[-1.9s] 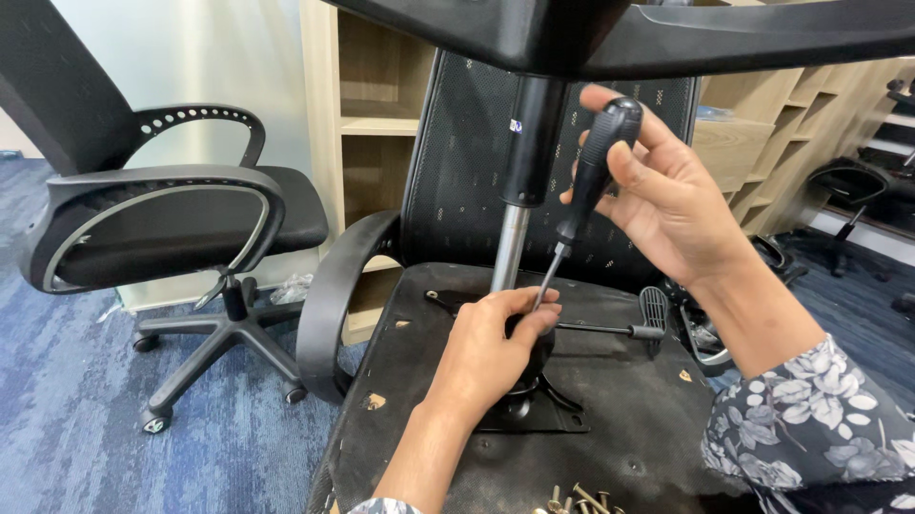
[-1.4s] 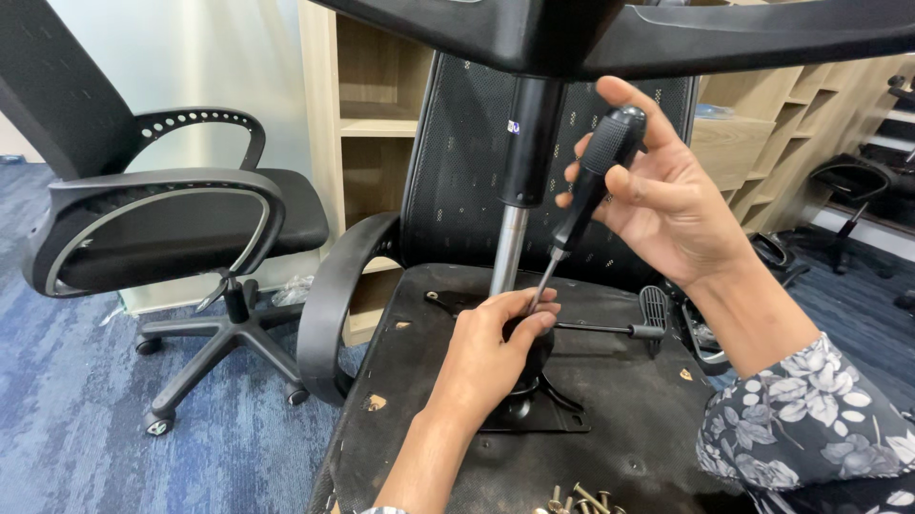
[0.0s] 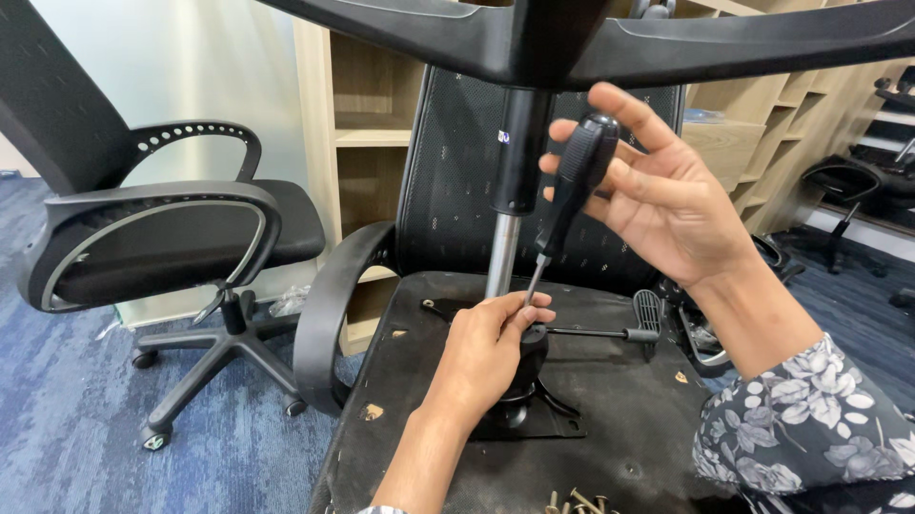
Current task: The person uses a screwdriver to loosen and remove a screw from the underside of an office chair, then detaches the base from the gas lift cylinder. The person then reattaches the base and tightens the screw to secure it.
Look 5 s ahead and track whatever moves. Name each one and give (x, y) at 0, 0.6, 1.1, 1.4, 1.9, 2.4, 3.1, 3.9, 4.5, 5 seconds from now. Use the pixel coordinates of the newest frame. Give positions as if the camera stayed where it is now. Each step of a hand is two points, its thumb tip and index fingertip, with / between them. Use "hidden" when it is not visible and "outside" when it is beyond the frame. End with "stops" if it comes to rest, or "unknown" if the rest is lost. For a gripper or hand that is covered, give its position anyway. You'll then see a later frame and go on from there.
black-handled screwdriver: (569, 200) (589, 207) (596, 206) (589, 201) (585, 202) (579, 203) (590, 208) (571, 198) (592, 207) (584, 205)
right hand: (616, 170)/(598, 95) (614, 166)/(606, 108) (621, 169)/(623, 107) (638, 180)/(616, 111) (636, 180)/(617, 110) (620, 178)/(599, 109) (639, 154)/(595, 121) (600, 177)/(597, 104) (597, 178)/(594, 109) (597, 190)/(609, 125)

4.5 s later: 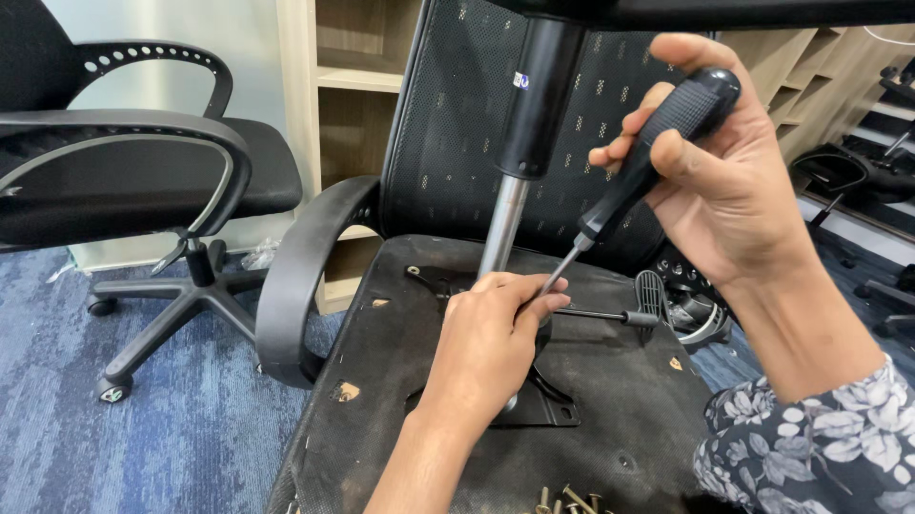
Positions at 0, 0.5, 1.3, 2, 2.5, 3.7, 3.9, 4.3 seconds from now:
black-handled screwdriver: (636, 177) (626, 174) (618, 170) (634, 177) (638, 177) (643, 181) (641, 187) (645, 180)
right hand: (657, 140)/(660, 47) (652, 155)/(679, 70) (677, 150)/(701, 55) (691, 145)/(694, 72) (708, 141)/(684, 55) (717, 154)/(713, 60) (683, 145)/(690, 80) (692, 142)/(706, 81)

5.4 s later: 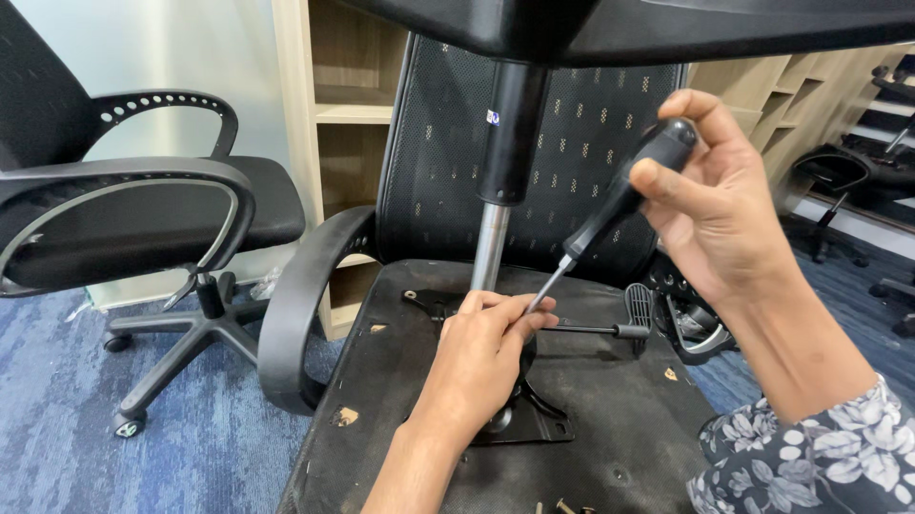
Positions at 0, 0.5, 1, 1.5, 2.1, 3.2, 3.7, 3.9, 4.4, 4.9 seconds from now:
black-handled screwdriver: (616, 206) (609, 203) (603, 209) (608, 217) (620, 223) (612, 226) (606, 215) (604, 213) (611, 215) (610, 218)
right hand: (635, 166)/(657, 113) (620, 165)/(646, 107) (616, 168)/(636, 105) (646, 170)/(648, 115) (635, 173)/(640, 141) (658, 169)/(652, 127) (624, 172)/(633, 135) (663, 201)/(637, 122) (670, 194)/(639, 142) (682, 203)/(646, 130)

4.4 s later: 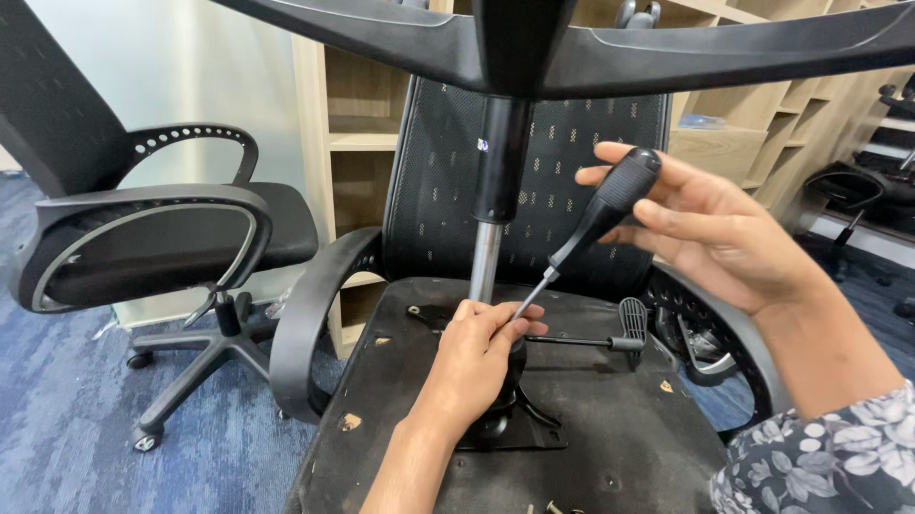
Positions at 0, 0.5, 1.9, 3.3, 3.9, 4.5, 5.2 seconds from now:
right hand: (641, 205)/(614, 160) (654, 213)/(621, 149) (637, 201)/(624, 145) (626, 211)/(623, 152) (623, 198)/(604, 156) (638, 199)/(619, 134) (631, 185)/(622, 151)

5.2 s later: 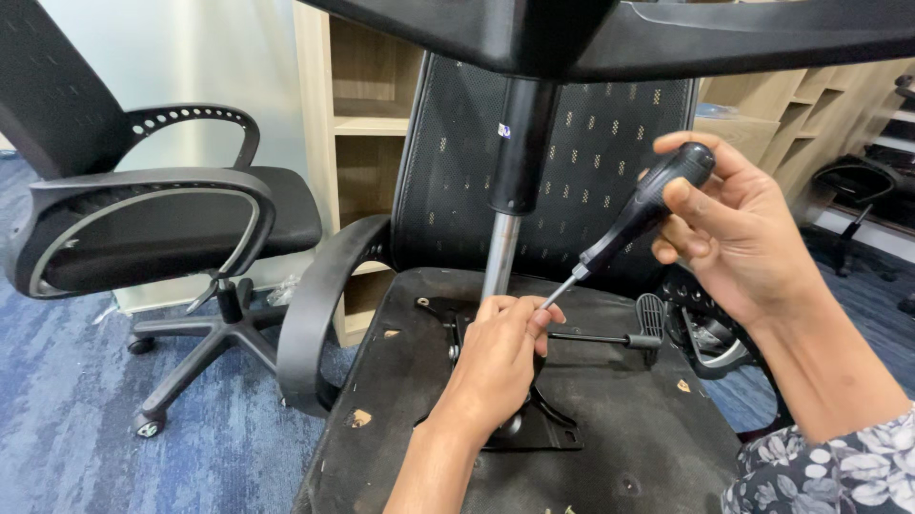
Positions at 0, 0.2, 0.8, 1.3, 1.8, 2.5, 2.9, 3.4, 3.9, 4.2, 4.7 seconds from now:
right hand: (671, 178)/(660, 141) (692, 202)/(653, 137) (682, 204)/(651, 153) (678, 197)/(651, 152) (653, 188)/(650, 168) (664, 209)/(650, 145) (664, 207)/(649, 125) (686, 210)/(659, 131) (683, 210)/(664, 143) (674, 230)/(650, 151) (694, 233)/(662, 154)

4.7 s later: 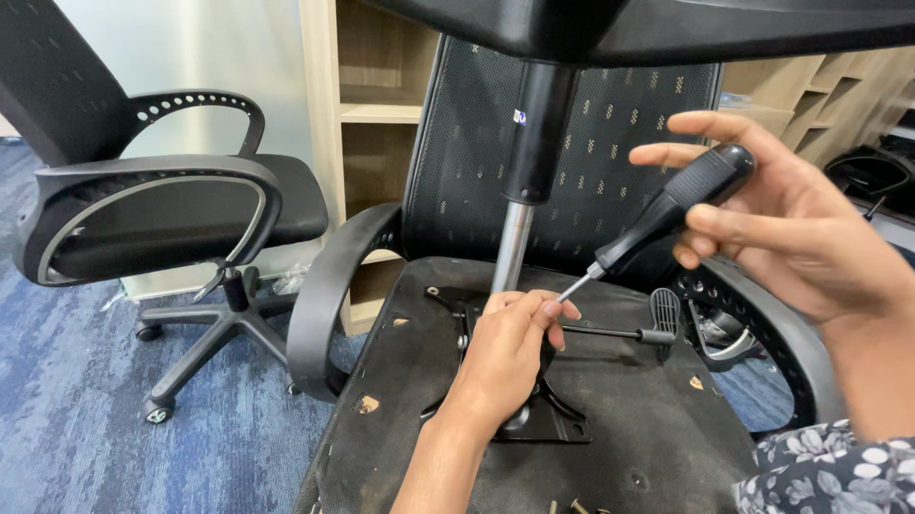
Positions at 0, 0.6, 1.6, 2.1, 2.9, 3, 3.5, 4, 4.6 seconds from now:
black-handled screwdriver: (659, 218) (656, 214) (667, 224) (656, 209) (642, 207) (646, 209) (638, 205) (646, 208) (654, 213)
right hand: (722, 222)/(690, 138) (730, 190)/(718, 125) (689, 206)/(675, 173) (691, 179)/(684, 143) (726, 190)/(693, 125) (702, 184)/(679, 129) (695, 193)/(675, 124) (695, 188)/(676, 134) (702, 187)/(680, 147)

